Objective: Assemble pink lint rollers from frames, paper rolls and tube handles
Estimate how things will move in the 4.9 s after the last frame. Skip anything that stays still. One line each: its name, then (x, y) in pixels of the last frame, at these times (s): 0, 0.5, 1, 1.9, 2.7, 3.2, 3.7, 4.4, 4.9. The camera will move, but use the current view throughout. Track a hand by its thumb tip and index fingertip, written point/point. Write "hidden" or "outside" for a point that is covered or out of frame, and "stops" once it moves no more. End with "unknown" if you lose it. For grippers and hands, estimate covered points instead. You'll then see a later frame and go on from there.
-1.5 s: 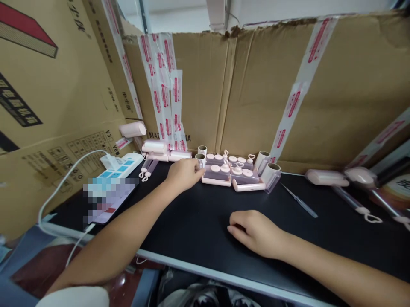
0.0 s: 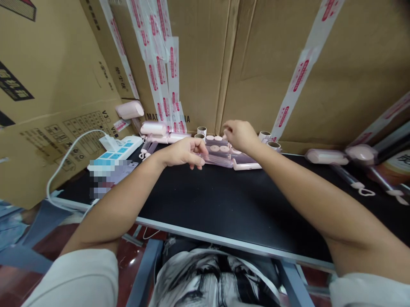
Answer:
translucent purple tube handle: (218, 161) (228, 162) (230, 165) (225, 177) (227, 181) (227, 178) (225, 184) (219, 183) (218, 184)
pink heart-loop handle cap: (225, 136) (255, 165) (254, 165) (241, 178) (242, 182) (241, 179) (241, 186) stops
left hand: (206, 165)/(205, 156) (217, 169)/(212, 157) (222, 170)/(219, 162) (227, 184)/(220, 180) (228, 188)/(222, 179) (230, 186)/(223, 180) (229, 192)/(223, 184) (209, 161)/(210, 157) (207, 165)/(209, 159)
right hand: (228, 132)/(224, 131) (253, 165)/(256, 165) (250, 165)/(252, 165) (237, 178)/(229, 179) (240, 184)/(231, 178) (237, 179)/(230, 177) (232, 186)/(233, 186) (231, 187)/(227, 184) (231, 187)/(226, 182)

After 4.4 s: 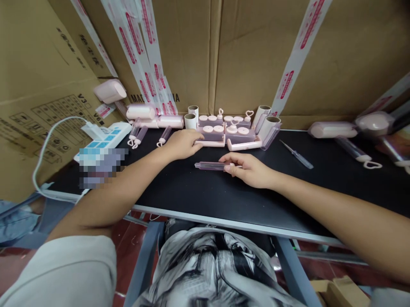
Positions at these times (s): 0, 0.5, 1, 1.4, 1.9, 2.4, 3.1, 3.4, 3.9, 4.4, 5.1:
translucent purple tube handle: (211, 166) (211, 167) (210, 168) (211, 166) (214, 160) (215, 160) (215, 157) stops
white paper roll: (190, 122) (190, 122) (190, 122) (190, 122) (190, 122) (190, 122) (190, 122) (190, 122) (193, 126) (225, 142) (226, 150)
round pink end cap: (208, 129) (208, 129) (208, 129) (208, 129) (208, 129) (210, 128) (213, 127) (235, 149) (231, 153) (233, 155) (232, 164)
left hand: (200, 144)/(202, 140) (199, 148)/(202, 142) (196, 138)/(198, 130) (198, 140)/(201, 133) (198, 138)/(201, 132) (215, 131)/(211, 126) (216, 132)/(212, 125) (234, 161)/(230, 149) (191, 120)/(187, 121) (212, 128)/(212, 136) (217, 134)/(216, 143)
right hand: (223, 169)/(219, 166) (224, 170)/(218, 165) (223, 170)/(218, 166) (225, 169)/(220, 166) (226, 164)/(223, 158) (227, 161)/(223, 157) (230, 157)/(226, 153) (232, 150)/(235, 145) (229, 156)/(227, 157) (237, 157)/(232, 152) (233, 167)/(225, 154)

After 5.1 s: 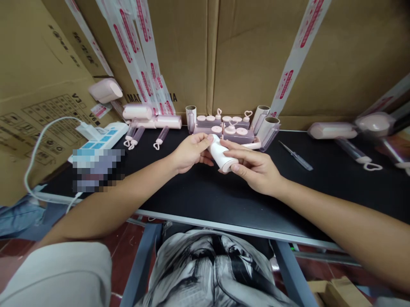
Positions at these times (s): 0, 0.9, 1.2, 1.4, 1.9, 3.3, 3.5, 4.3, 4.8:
white paper roll: (220, 154) (213, 163) (222, 156) (222, 156) (214, 163) (236, 155) (250, 148) (259, 147) (258, 143)
round pink end cap: (229, 166) hidden hidden hidden hidden (240, 170) (257, 157) (265, 153) (282, 145)
round pink end cap: (217, 129) (218, 123) (213, 129) (208, 135) (206, 142) hidden hidden hidden (233, 135)
left hand: (215, 135)/(214, 144) (220, 132)/(214, 130) (218, 123)/(216, 124) (211, 135)/(214, 138) (212, 140)/(211, 145) (200, 143)/(205, 141) (203, 142)/(208, 140) (194, 147)/(193, 147) (194, 139)/(194, 137)
right hand: (230, 169)/(222, 156) (223, 186)/(211, 178) (223, 180)/(213, 173) (223, 182)/(212, 176) (223, 190)/(212, 185) (230, 172)/(235, 132) (251, 156)/(245, 129) (263, 150)/(248, 129) (293, 139)/(252, 129)

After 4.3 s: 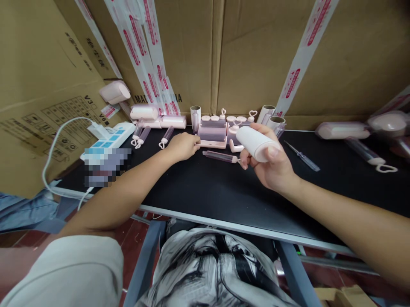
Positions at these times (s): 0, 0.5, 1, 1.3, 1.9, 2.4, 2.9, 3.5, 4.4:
white paper roll: (258, 143) (262, 141) (249, 143) (248, 148) (242, 156) (234, 168) (233, 173) (232, 178) (227, 189)
round pink end cap: (269, 153) (285, 145) (274, 142) hidden hidden hidden hidden hidden hidden
round pink end cap: hidden (237, 135) (224, 146) (221, 155) (219, 169) hidden hidden hidden hidden
pink roller frame: (212, 144) (213, 137) (200, 146) (191, 153) (182, 157) (187, 167) (218, 156) (224, 164) (235, 172)
left hand: (198, 147)/(197, 146) (198, 138)/(199, 136) (208, 140)/(209, 110) (213, 138)/(212, 111) (213, 138)/(218, 114) (224, 149)/(231, 132) (240, 171)/(231, 153) (241, 183)/(225, 165) (246, 191)/(242, 170)
right hand: (266, 149)/(252, 128) (297, 138)/(256, 128) (277, 130)/(235, 136) (272, 130)/(232, 143) (262, 130)/(224, 157) (253, 136)/(215, 161) (238, 156)/(225, 162) (233, 156)/(224, 165) (240, 149)/(224, 176)

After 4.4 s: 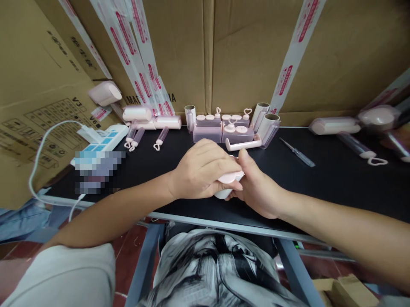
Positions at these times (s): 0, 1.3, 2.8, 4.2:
white paper roll: (224, 190) (222, 190) (199, 116) (201, 116)
pink roller frame: (230, 177) (220, 168) (207, 124) (210, 125)
left hand: (244, 192)/(239, 171) (242, 205)/(237, 156) (198, 112)/(189, 116) (208, 130)/(192, 118)
right hand: (236, 148)/(221, 177) (231, 162)/(207, 177) (232, 156)/(223, 147) (233, 158)/(224, 146)

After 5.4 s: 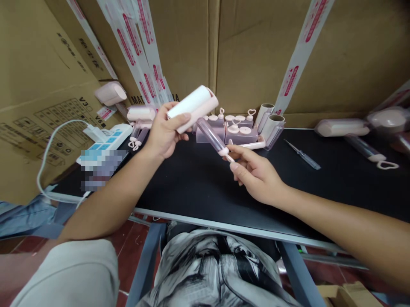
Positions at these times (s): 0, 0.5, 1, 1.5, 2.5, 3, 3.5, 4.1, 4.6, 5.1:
translucent purple tube handle: (211, 136) (222, 168) (220, 175) (220, 175) (221, 174) (221, 175) (222, 173) (229, 158) (226, 142) (162, 121)
pink heart-loop handle cap: (226, 154) (222, 194) (224, 202) (224, 201) (227, 201) (226, 202) (232, 199) (230, 183) (184, 155) (154, 136)
white paper roll: (189, 104) (224, 132) (216, 140) (217, 139) (215, 139) (216, 140) (210, 138) (229, 121) (248, 107) (169, 106)
pink roller frame: (198, 113) (224, 144) (218, 152) (218, 151) (218, 151) (218, 152) (216, 150) (230, 134) (242, 121) (168, 112)
translucent purple roller cover: (210, 136) (211, 132) (211, 130) (211, 129) (213, 126) (214, 126) (208, 132) (228, 118) (249, 103) (169, 104)
left hand: (194, 115)/(183, 108) (212, 125)/(211, 127) (204, 146)/(207, 130) unknown
right hand: (230, 164)/(224, 149) (218, 179)/(218, 166) (216, 188)/(218, 178) (216, 187)/(219, 177) (219, 185)/(220, 176) (218, 187)/(220, 176) (220, 184)/(221, 176) (223, 167)/(228, 161) (227, 163)/(225, 150) (222, 182)/(215, 165)

